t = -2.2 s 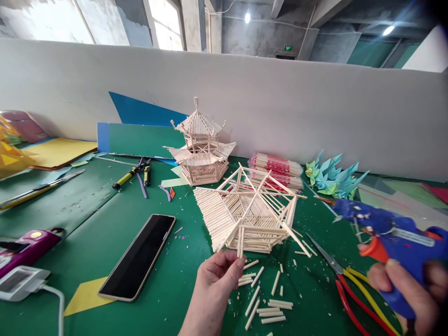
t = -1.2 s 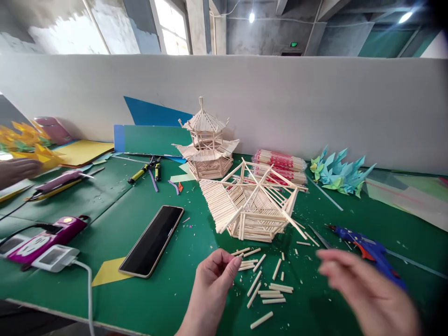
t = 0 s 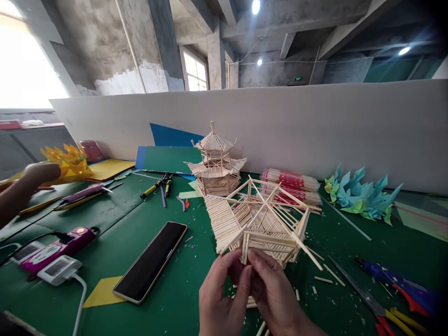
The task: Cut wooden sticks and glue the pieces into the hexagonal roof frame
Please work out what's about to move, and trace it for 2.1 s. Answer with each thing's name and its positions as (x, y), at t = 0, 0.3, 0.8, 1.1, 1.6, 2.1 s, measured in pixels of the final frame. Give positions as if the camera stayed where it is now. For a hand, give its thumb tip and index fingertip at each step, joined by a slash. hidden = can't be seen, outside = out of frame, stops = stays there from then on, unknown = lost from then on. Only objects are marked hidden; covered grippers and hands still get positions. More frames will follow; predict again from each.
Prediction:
left hand: (248, 269)/(243, 255) (245, 268)/(245, 258) (244, 267)/(246, 256) (245, 268)/(244, 257) (226, 316)/(227, 322) (233, 311)/outside
right hand: (250, 253)/(242, 251) (249, 251)/(243, 251) (249, 250)/(244, 250) (249, 249)/(243, 250) (291, 278)/(293, 298) (283, 304)/(272, 298)

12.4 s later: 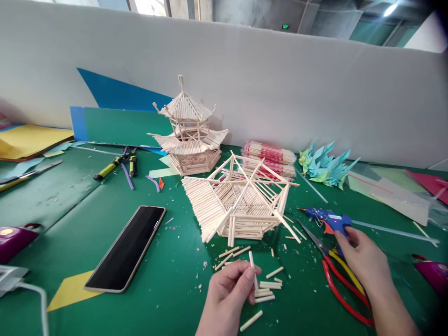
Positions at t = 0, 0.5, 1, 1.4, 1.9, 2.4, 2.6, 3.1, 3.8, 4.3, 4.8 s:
short wooden stick: (253, 270) (258, 274) (247, 252) (237, 235) (236, 233) stops
left hand: (257, 268)/(263, 279) (261, 270)/(263, 290) (247, 267)/(250, 285) (229, 247)/(233, 248) (229, 242)/(231, 247) (228, 243)/(230, 249) (229, 242)/(231, 249) (233, 243)/(235, 250) (233, 242)/(234, 252) (236, 262)/(234, 260) (202, 263)/(197, 290)
right hand: (338, 230)/(344, 229) (261, 261)/(258, 271) (247, 253)/(248, 269) (236, 233)/(241, 248) (234, 232)/(240, 248) (232, 231)/(237, 246) (233, 231)/(238, 247) (233, 230)/(233, 242) (231, 229)/(233, 245) (262, 252)/(258, 256) (291, 256)/(291, 256)

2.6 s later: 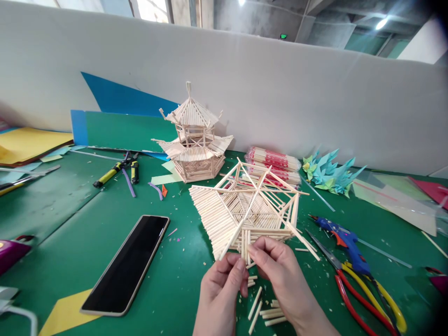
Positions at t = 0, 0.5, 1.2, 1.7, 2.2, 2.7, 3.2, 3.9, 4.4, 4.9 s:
left hand: (245, 259)/(246, 266) (250, 260)/(250, 267) (250, 259)/(248, 269) (254, 283)/(249, 279) (213, 280)/(209, 314) (204, 276)/(204, 268) (212, 269)/(210, 261) (213, 274)/(214, 292) (229, 284)/(233, 286) (251, 283)/(257, 286)
right hand: (248, 246)/(254, 264) (249, 245)/(248, 259) (247, 244)/(249, 262) (281, 270)/(274, 273) (307, 271)/(306, 271) (326, 278)/(319, 279) (323, 289)/(327, 281) (311, 278)/(307, 267) (305, 268)/(300, 260) (292, 283)/(289, 289)

